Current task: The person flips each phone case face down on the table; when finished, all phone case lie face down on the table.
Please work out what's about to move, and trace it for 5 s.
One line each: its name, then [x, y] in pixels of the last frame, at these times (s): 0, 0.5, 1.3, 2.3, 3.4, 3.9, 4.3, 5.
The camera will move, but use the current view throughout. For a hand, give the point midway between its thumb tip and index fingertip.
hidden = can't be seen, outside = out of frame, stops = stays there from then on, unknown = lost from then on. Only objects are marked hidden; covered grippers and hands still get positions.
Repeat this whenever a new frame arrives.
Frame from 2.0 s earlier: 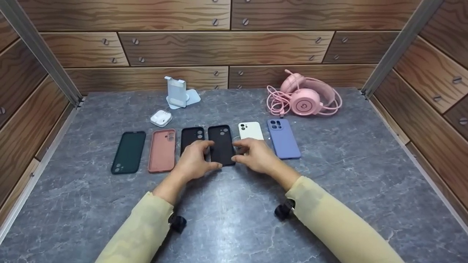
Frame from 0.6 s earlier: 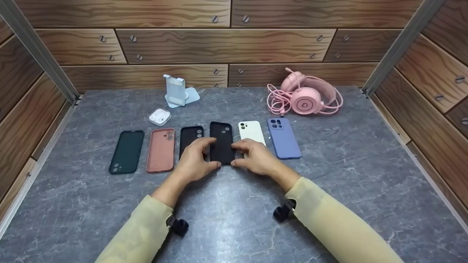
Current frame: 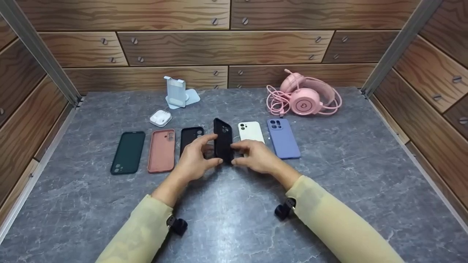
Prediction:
black phone case: [223, 140] [225, 139] [229, 139] stops
left hand: [227, 151] [227, 149] [230, 147] [234, 147] [237, 155] stops
right hand: [238, 156] [237, 152] [236, 143] [238, 140] [244, 140] stops

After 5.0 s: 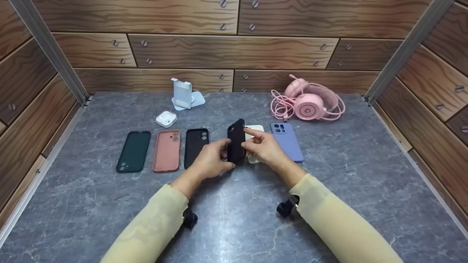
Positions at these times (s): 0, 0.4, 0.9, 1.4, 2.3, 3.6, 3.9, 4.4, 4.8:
left hand: [240, 155] [238, 157] [233, 153] [231, 152] [229, 154] [231, 162] stops
right hand: [250, 140] [249, 143] [248, 142] [246, 144] [242, 149] [245, 155] stops

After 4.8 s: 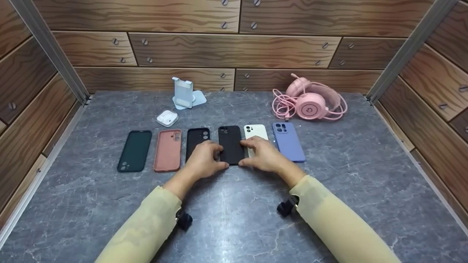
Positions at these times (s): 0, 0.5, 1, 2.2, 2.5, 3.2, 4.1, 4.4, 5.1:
left hand: [233, 160] [223, 154] [200, 158] [202, 160] [203, 160] [202, 159] [203, 156] [204, 154] [206, 152]
right hand: [247, 155] [246, 152] [224, 155] [216, 158] stops

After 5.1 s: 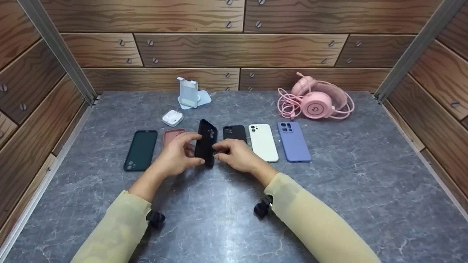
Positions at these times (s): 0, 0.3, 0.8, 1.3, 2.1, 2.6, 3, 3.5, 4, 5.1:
left hand: [210, 152] [211, 152] [212, 149] [216, 153] [218, 156] [219, 155] [219, 155] [218, 155] [217, 156] [212, 159]
right hand: [221, 154] [219, 154] [218, 147] [221, 143] [221, 142] [222, 141] [224, 141] [223, 143] [226, 141] [223, 144]

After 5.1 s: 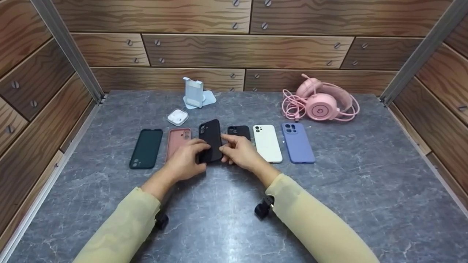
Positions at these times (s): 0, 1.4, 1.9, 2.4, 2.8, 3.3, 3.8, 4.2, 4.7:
left hand: [216, 158] [216, 160] [216, 161] [215, 160] [195, 153] [181, 153] [183, 157] stops
right hand: [227, 144] [228, 153] [229, 153] [229, 153] [224, 150] [200, 153] [198, 155] stops

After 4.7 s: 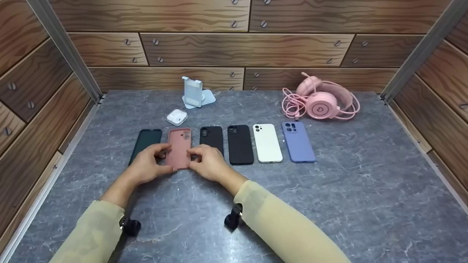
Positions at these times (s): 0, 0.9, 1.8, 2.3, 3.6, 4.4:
left hand: [181, 158] [180, 158] [182, 155] [182, 154] [187, 151] [191, 151]

